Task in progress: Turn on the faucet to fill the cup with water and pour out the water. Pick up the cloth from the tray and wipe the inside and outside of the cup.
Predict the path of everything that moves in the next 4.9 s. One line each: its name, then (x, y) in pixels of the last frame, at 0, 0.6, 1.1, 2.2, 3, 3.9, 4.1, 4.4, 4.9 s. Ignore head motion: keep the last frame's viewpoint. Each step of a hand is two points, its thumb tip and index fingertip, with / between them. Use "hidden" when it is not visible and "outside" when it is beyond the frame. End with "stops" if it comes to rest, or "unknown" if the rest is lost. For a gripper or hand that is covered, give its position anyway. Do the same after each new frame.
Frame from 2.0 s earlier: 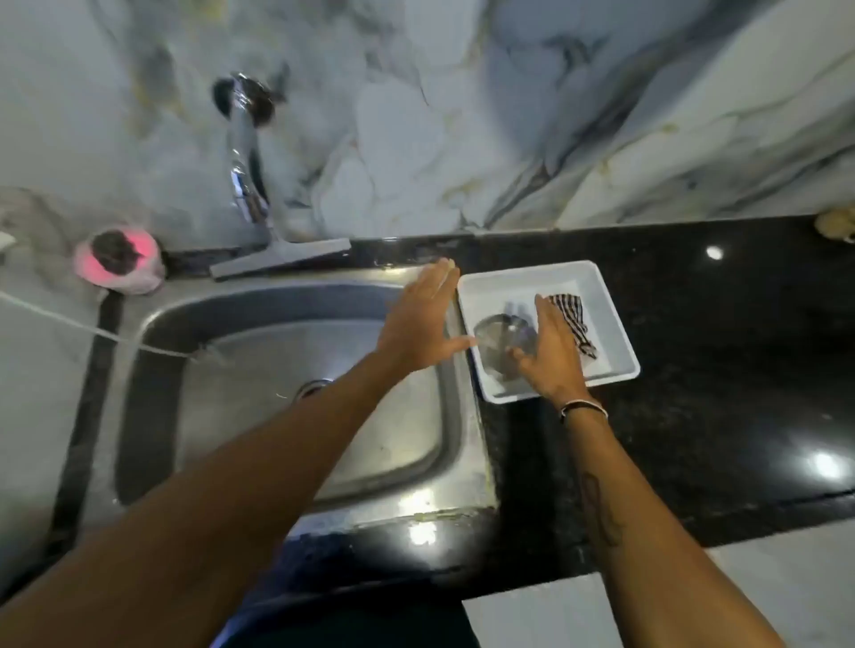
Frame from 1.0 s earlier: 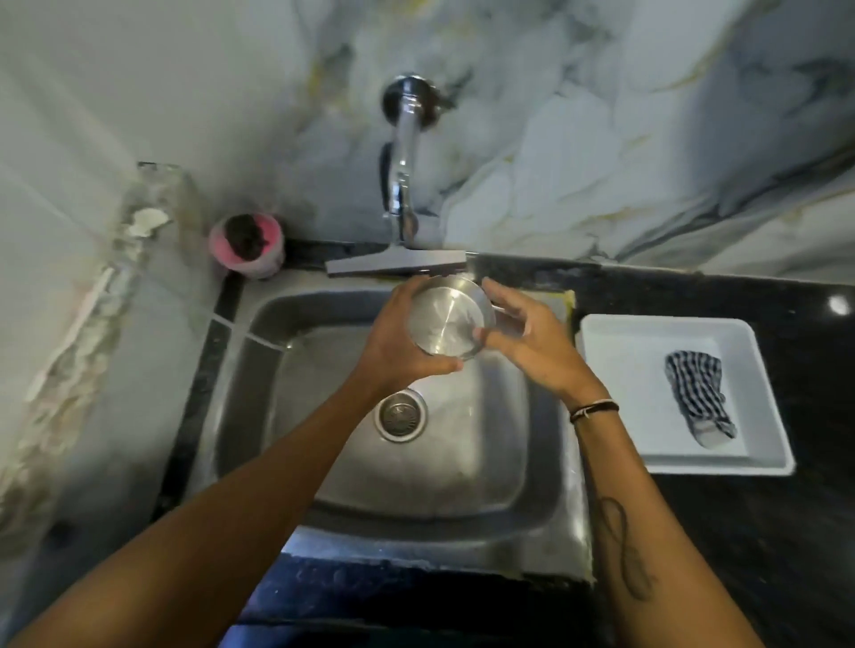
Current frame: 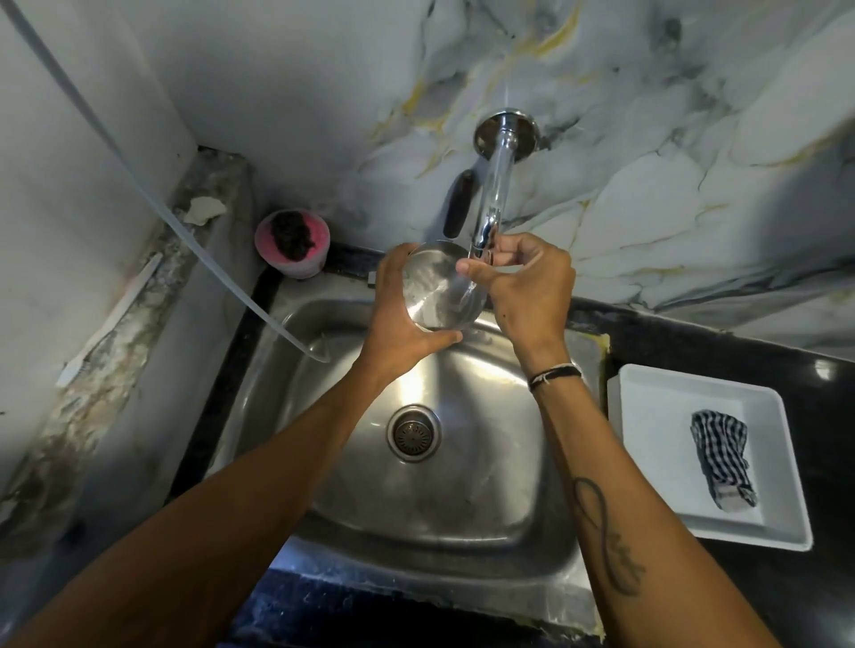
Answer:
stainless steel cup: (442, 287) (438, 309) (444, 319) (457, 328) (430, 357) (461, 395) (494, 415) (521, 425) (490, 412)
black and white checkered cloth: (723, 458) (723, 458) (723, 458) (723, 458) (723, 458) (723, 458) (724, 437) (705, 423) (492, 400)
left hand: (459, 341)/(419, 258) (453, 360)/(416, 280) (463, 370)/(435, 285) (469, 378)/(445, 291) (416, 395)/(436, 313) (468, 441)/(448, 363) (504, 460)/(470, 384) (538, 471)/(495, 388) (497, 480)/(477, 373)
right hand: (457, 262)/(486, 259) (467, 260)/(488, 262) (468, 263)/(492, 268) (466, 270)/(488, 266) (476, 266)/(470, 254) (616, 400)/(634, 362) (707, 460)/(726, 420) (742, 454)/(746, 420) (507, 434)/(476, 408)

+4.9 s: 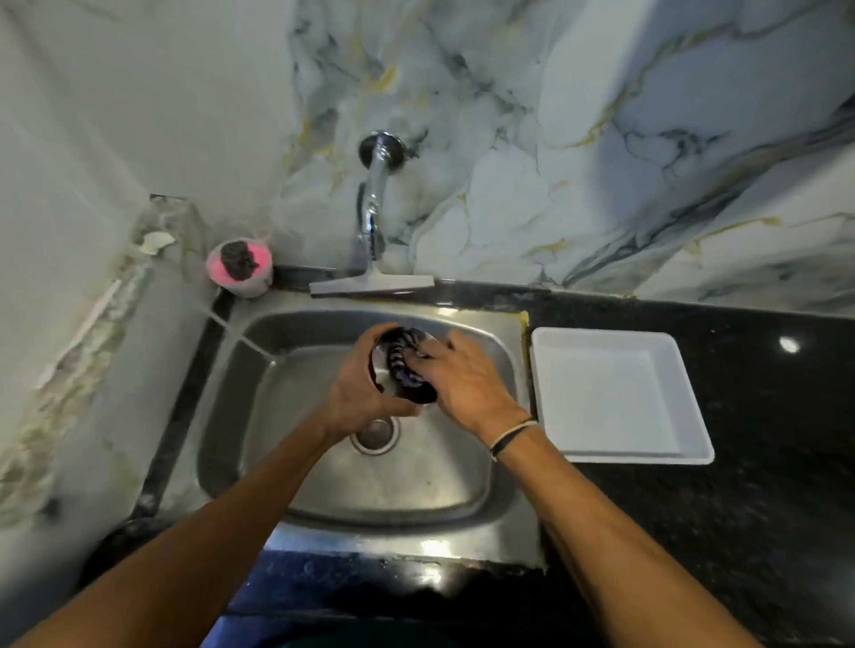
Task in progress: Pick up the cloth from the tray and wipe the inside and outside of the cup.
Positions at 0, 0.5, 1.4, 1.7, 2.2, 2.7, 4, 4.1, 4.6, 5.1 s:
stainless steel cup: (399, 365) (353, 357) (337, 372) (332, 341) (353, 335) (361, 347) (341, 301) (331, 291) (331, 312) (332, 337)
black and white checkered cloth: (409, 362) (356, 350) (389, 359) (412, 347) (370, 300) (379, 281) (378, 398) (379, 376) (325, 310) (369, 265)
left hand: (410, 419)/(390, 338) (363, 422)/(358, 321) (352, 405)/(327, 303) (351, 351)/(332, 329) (334, 322)/(365, 314) (328, 326)/(403, 309) (347, 317)/(344, 264) (335, 323)/(325, 257) unknown
right hand: (411, 377)/(387, 362) (361, 387)/(324, 369) (369, 338)/(350, 325) (407, 356)/(411, 298) (375, 349)/(349, 280) (412, 328)/(379, 254) (381, 384)/(354, 375) (386, 375)/(355, 352) (337, 377)/(282, 314) (392, 302)/(365, 249)

